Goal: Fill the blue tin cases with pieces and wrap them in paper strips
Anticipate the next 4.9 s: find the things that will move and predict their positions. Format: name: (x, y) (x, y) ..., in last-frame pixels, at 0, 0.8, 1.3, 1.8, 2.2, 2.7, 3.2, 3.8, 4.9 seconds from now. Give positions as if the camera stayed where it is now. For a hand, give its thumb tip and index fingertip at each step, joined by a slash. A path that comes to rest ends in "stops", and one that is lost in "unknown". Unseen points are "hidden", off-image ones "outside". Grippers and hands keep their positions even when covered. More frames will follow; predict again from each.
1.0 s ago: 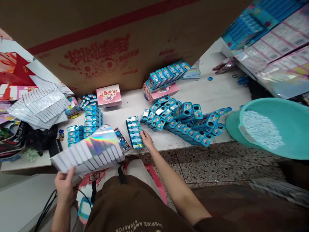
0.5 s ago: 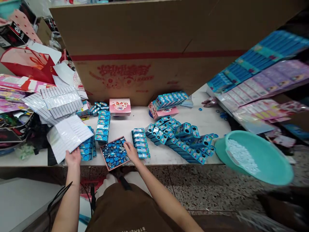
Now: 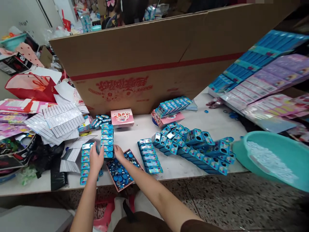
holographic sticker sheet: (72, 157) (72, 157) (72, 157) (72, 157) (72, 157) (77, 144) (70, 141) (96, 155) (91, 164)
strip of blue cases: (107, 140) (108, 137) (146, 155) (156, 157) (157, 160) (155, 154) stops
left hand: (102, 147)/(97, 143) (109, 135)/(104, 135) unknown
right hand: (113, 144)/(111, 146) (118, 138)/(115, 140) (159, 155)/(153, 152) (164, 157)/(160, 159) (166, 161)/(162, 164) (181, 165)/(174, 164) (182, 170)/(175, 166) (174, 180)/(168, 180) (156, 191)/(155, 193)

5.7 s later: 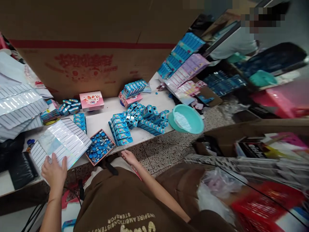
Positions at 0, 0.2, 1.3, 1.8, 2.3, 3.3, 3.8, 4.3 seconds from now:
holographic sticker sheet: (60, 145) (58, 146) (78, 128) (78, 128) (78, 128) (63, 149) (47, 173) (64, 215)
strip of blue cases: (122, 129) (122, 129) (126, 127) (130, 128) (124, 131) (123, 134) stops
left hand: (66, 158)/(54, 154) (65, 155)/(52, 150) (122, 112)/(116, 115) (121, 133)/(121, 133) (122, 138)/(126, 137) (50, 135)/(44, 135) (54, 156)/(56, 155) (66, 167)/(68, 165)
right hand: (121, 152)/(122, 155) (122, 150)/(122, 152) (140, 133)/(131, 132) (132, 113)/(129, 115) unknown

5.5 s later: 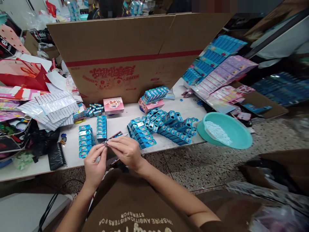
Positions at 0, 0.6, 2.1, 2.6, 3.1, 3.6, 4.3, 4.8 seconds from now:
holographic sticker sheet: (112, 158) (114, 162) (113, 169) (110, 167) (110, 167) (112, 167) (108, 167) (111, 168)
left hand: (106, 151)/(109, 147) (106, 149)/(108, 143) (108, 153)/(110, 156) (105, 150)/(108, 152) (107, 149)/(108, 152) (107, 152)/(109, 153) (103, 149)/(105, 152) (107, 157)/(108, 148)
right hand: (111, 146)/(106, 145) (108, 143)/(107, 141) (111, 152)/(108, 151) (111, 154)/(105, 150) (112, 155)/(107, 151) (111, 156)/(106, 151) (108, 158)/(106, 149) (110, 150)/(110, 152)

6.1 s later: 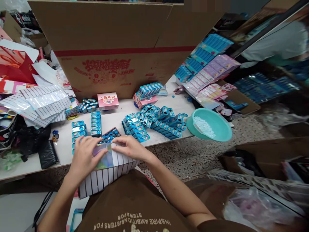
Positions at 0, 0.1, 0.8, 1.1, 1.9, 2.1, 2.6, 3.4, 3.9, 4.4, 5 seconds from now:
holographic sticker sheet: (106, 169) (107, 170) (104, 150) (104, 144) (102, 156) (87, 134) (98, 141) (101, 168) (99, 169) (94, 149) (78, 137)
left hand: (105, 150)/(103, 140) (108, 151)/(107, 146) (86, 135)/(89, 136) (87, 135)/(88, 135) (102, 148)/(102, 147) (90, 141)/(89, 138) (106, 148)/(95, 131) (114, 147)/(116, 145) (111, 144)/(113, 147) (96, 131)/(98, 132) (85, 116)/(84, 111)
right hand: (113, 148)/(110, 146) (113, 148)/(109, 146) (121, 137)/(125, 129) (122, 140)/(125, 137) (106, 129)/(108, 123) (106, 139)/(107, 128) (119, 151)/(112, 150) (116, 146)/(111, 141) (116, 148)/(110, 145) (116, 142)/(113, 143) (155, 136)/(154, 139)

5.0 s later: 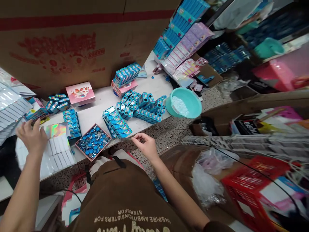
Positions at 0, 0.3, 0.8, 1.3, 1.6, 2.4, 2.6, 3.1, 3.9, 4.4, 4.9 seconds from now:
holographic sticker sheet: (51, 151) (45, 152) (45, 152) (45, 152) (45, 152) (45, 152) (51, 153) (54, 156) (55, 160) (58, 160) (68, 175)
small holographic sticker strip: (129, 138) (124, 134) (128, 134) (126, 135) stops
left hand: (49, 129)/(46, 122) (114, 136)/(113, 135) (124, 136)/(122, 138) (123, 137)/(121, 139) (123, 136)/(121, 138) (95, 143)/(94, 142) (44, 134)/(43, 129) (44, 136)/(43, 133) (51, 148)/(40, 137) (46, 149)/(42, 145) (61, 158)/(65, 156)
right hand: (133, 138)/(134, 140) (134, 133)/(135, 135) (133, 131)/(134, 133) (129, 131)/(130, 133) (129, 132)/(130, 133) (129, 129)/(134, 129) (119, 129)/(122, 128) (96, 137)/(96, 137) (63, 137)/(68, 137) (68, 143)/(71, 143) (70, 152)/(62, 146)

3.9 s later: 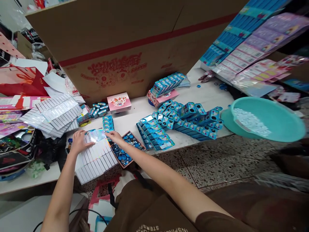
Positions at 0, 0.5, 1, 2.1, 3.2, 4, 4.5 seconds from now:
holographic sticker sheet: (94, 155) (97, 154) (111, 169) (93, 149) (96, 145) stops
small holographic sticker strip: hidden hidden hidden (145, 149) (163, 139) stops
left hand: (93, 143)/(87, 133) (92, 142)/(89, 139) (110, 150)/(110, 150) (96, 128)/(95, 128) (160, 140)/(156, 142) stops
right hand: (105, 135)/(107, 136) (109, 141)/(110, 142) (117, 147)/(111, 141) (145, 150)/(143, 151) (169, 136)/(168, 137) (166, 136)/(167, 138) (166, 137)/(167, 138)

